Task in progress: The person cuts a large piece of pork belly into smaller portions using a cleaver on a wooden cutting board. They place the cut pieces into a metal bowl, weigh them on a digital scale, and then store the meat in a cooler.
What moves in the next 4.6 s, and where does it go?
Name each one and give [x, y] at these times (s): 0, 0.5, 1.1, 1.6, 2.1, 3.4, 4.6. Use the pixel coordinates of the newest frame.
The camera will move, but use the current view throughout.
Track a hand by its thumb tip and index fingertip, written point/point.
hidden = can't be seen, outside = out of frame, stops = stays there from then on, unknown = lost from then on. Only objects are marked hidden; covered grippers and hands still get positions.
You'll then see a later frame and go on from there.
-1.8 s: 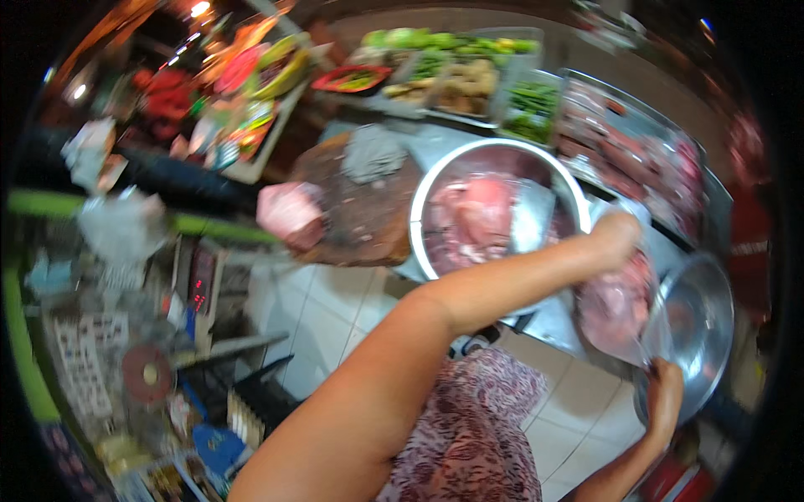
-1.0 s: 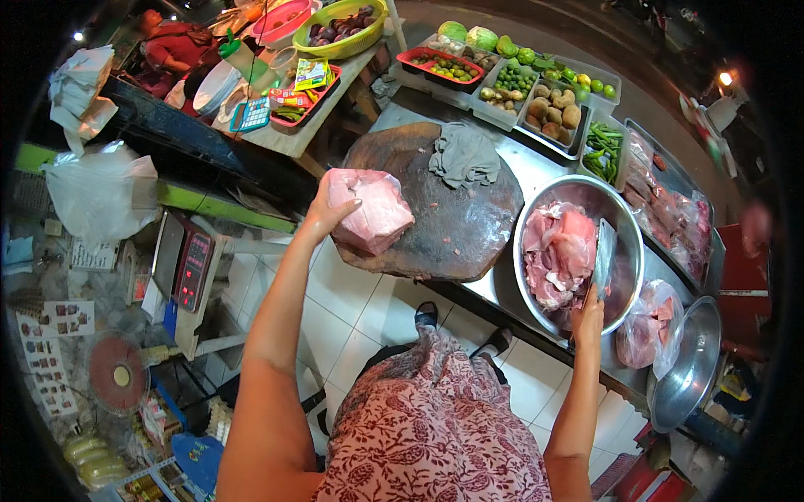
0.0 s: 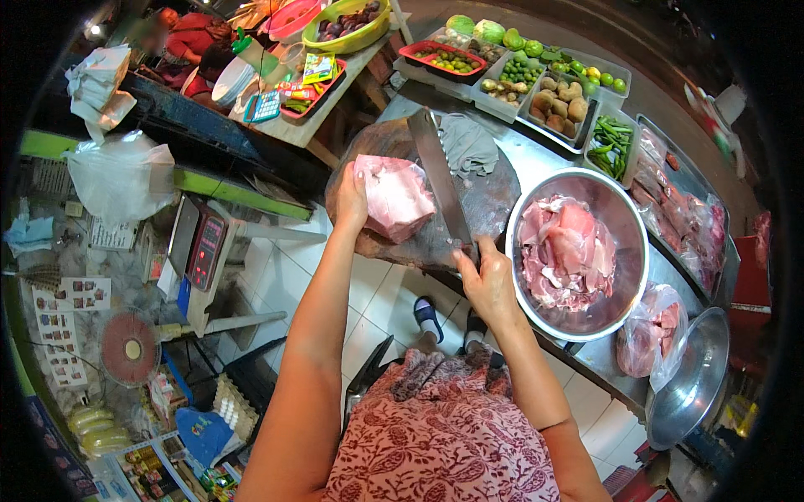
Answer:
steel cleaver: [441, 182] [400, 175] [410, 190] [512, 85] [419, 172] [407, 191] [433, 189]
large block of pork: [393, 197] [392, 196] [392, 196] [396, 188] [399, 193] [398, 191] [376, 181]
left hand: [361, 175]/[352, 161] [363, 173]/[365, 168] [375, 174]/[370, 166] [374, 167]/[377, 171] [380, 174]/[386, 187] [376, 178]/[380, 182] [369, 174]/[349, 140]
right hand: [460, 254]/[470, 244] [418, 249]/[428, 243] [417, 249]/[429, 254] [422, 223]/[437, 221] [415, 245]/[428, 244] [408, 250]/[421, 252] [441, 251]/[454, 252]

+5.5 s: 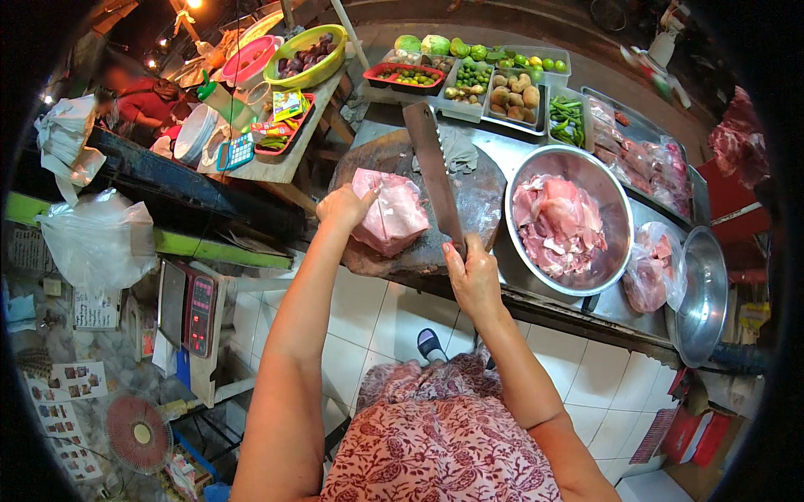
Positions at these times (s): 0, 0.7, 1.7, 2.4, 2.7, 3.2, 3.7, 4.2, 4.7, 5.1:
steel cleaver: [435, 173] [748, 232] [742, 133] [552, 17] [422, 196] [434, 73] [419, 190] [424, 207] [474, 143] [530, 87]
large block of pork: [389, 212] [402, 214] [406, 208] [408, 205] [406, 206] [403, 207] [386, 210] [382, 212] [375, 213] [372, 214]
left hand: [377, 194]/[344, 173] [375, 190]/[357, 176] [374, 185]/[358, 172] [377, 183]/[360, 170] [379, 180]/[364, 166] [376, 183]/[361, 169] [364, 188]/[352, 173] [359, 189]/[350, 173] [356, 191]/[347, 174] [352, 191]/[343, 175]
right hand: [447, 247]/[457, 243] [694, 239]/[636, 174] [506, 164]/[487, 163] [497, 126]/[487, 125] [430, 234]/[452, 241] [448, 184]/[460, 179] [435, 235]/[449, 241] [427, 244]/[440, 247] [451, 208]/[464, 194] [490, 162]/[481, 170]

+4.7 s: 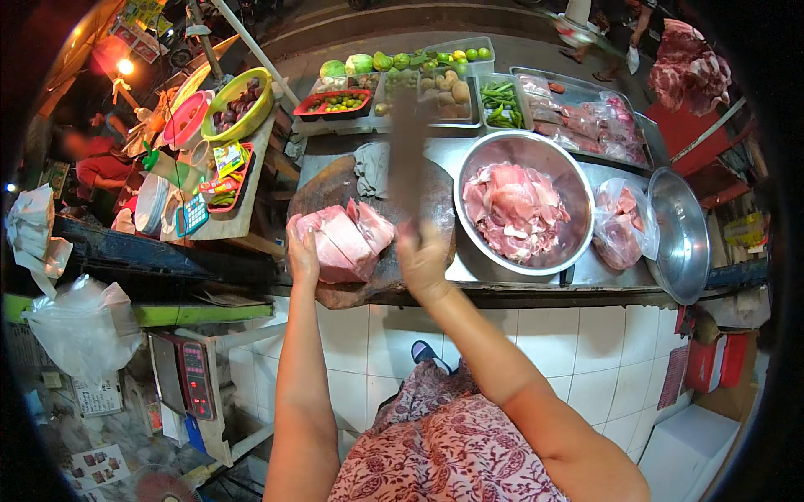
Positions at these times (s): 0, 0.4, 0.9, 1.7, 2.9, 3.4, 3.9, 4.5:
steel cleaver: [406, 157] [441, 90] [364, 141] [383, 231] [447, 216] [519, 65] [400, 198] [483, 153]
large block of pork: [334, 245] [332, 247] [328, 247] [316, 244] [327, 250] stops
cut pork portions: [373, 225] [373, 225] [373, 225] [373, 225] [387, 225] [389, 226] [389, 226] [397, 228]
left hand: [310, 230]/[298, 215] [306, 231]/[294, 217] [302, 231]/[293, 218] [352, 248]/[345, 217] [390, 255]/[377, 233] [391, 265]/[388, 251] [388, 255]/[389, 253] [403, 221]/[401, 203]
right hand: [398, 227]/[409, 209] [418, 175]/[414, 184] [388, 221]/[397, 217] [411, 262]/[424, 257] [464, 256]/[475, 259] [430, 185]/[435, 191] [433, 240]/[446, 239] [485, 231]/[485, 226]

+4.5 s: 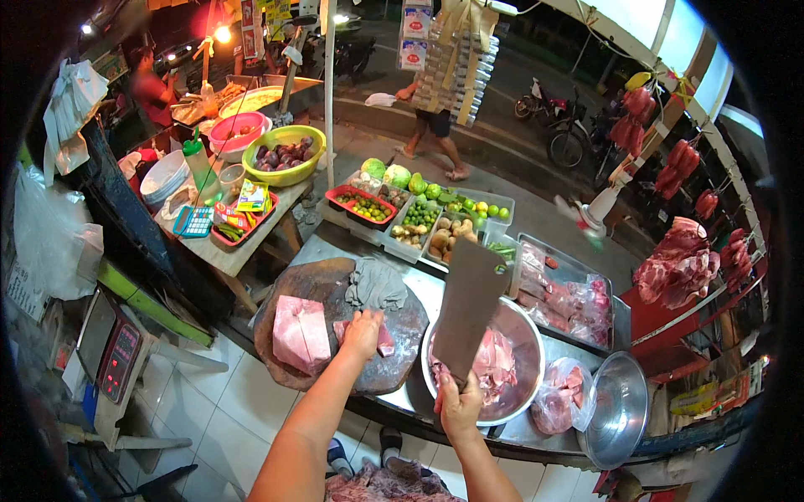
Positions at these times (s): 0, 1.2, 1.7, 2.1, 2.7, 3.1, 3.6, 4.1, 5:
steel cleaver: [469, 311] [399, 317] [410, 296] [387, 334] [393, 348] [495, 248] [376, 327] [505, 358] [504, 354]
cut pork portions: [366, 336] [355, 339] [355, 339] [360, 336] [368, 332] [375, 331] stops
left hand: [373, 332]/[377, 317] [347, 363]/[349, 364] [345, 364]/[346, 359] [354, 358]/[355, 352] [358, 347]/[356, 338] [349, 363]/[349, 359] [361, 359]/[358, 350] [374, 365]/[352, 313] [378, 354]/[365, 316]
right hand: [444, 374]/[445, 369] [403, 370]/[413, 370] [402, 365]/[411, 365] [397, 376]/[407, 380] [405, 388]/[417, 392] [420, 348]/[422, 345] [393, 374]/[404, 374] [507, 396]/[520, 395] [386, 337]/[384, 317]

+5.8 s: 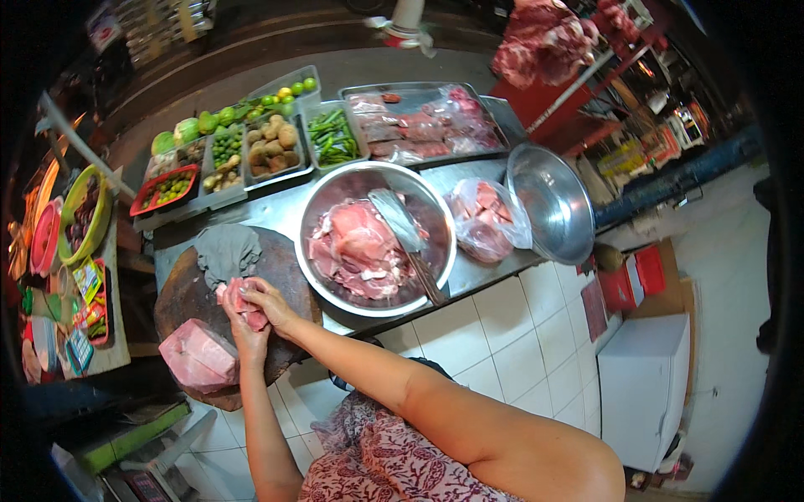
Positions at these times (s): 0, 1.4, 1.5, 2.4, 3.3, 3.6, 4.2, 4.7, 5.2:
clear plastic bag of pork: [486, 220] [482, 221] [484, 218] [484, 205] [515, 262] [510, 306] [242, 388] outside outside
cut pork portions: [244, 302] [500, 199] [500, 194] hidden hidden hidden hidden hidden hidden
left hand: [272, 310]/[229, 284] [469, 226]/[467, 184] [459, 213]/[463, 175] [518, 212]/[531, 188] [359, 331]/[360, 319] [342, 352]/[340, 340] [216, 407]/[249, 345] outside/[186, 469] outside
right hand: [244, 291]/[240, 285] [486, 209]/[490, 199] [489, 214]/[493, 198] [498, 185]/[490, 176] [577, 234]/[577, 237] [598, 249]/[592, 252] [203, 367]/[155, 263] unknown

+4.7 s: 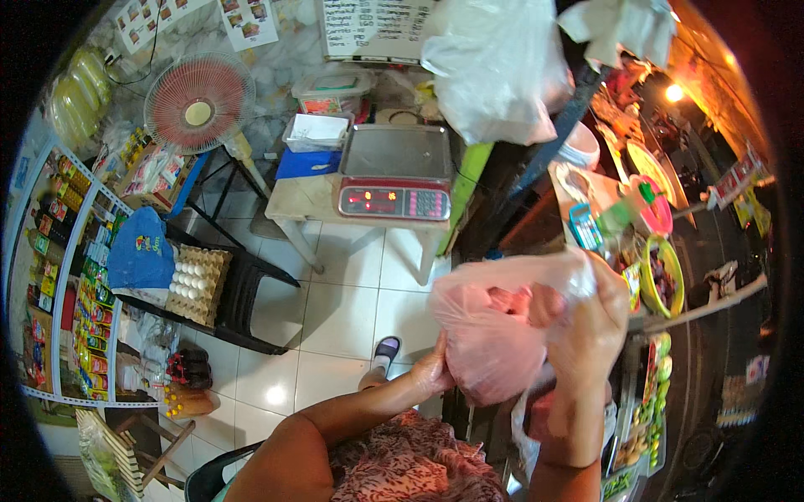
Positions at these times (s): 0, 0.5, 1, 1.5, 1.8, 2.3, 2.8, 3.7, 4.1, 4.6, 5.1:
clear plastic bag of pork: [496, 329] [392, 128] [383, 122] [379, 115] [378, 112] [375, 125] [406, 101] outside hidden outside outside
left hand: [443, 324]/[476, 328] [388, 163]/[406, 165] [336, 185]/[340, 184] [333, 200]/[333, 193] [343, 198]/[333, 186] [351, 162]/[378, 167] unknown
right hand: [573, 277]/[555, 270] [406, 73]/[391, 73] [418, 88]/[414, 77] [414, 85]/[406, 64] [409, 86]/[398, 63] [402, 103]/[396, 102] [341, 129]/[340, 124] outside unknown

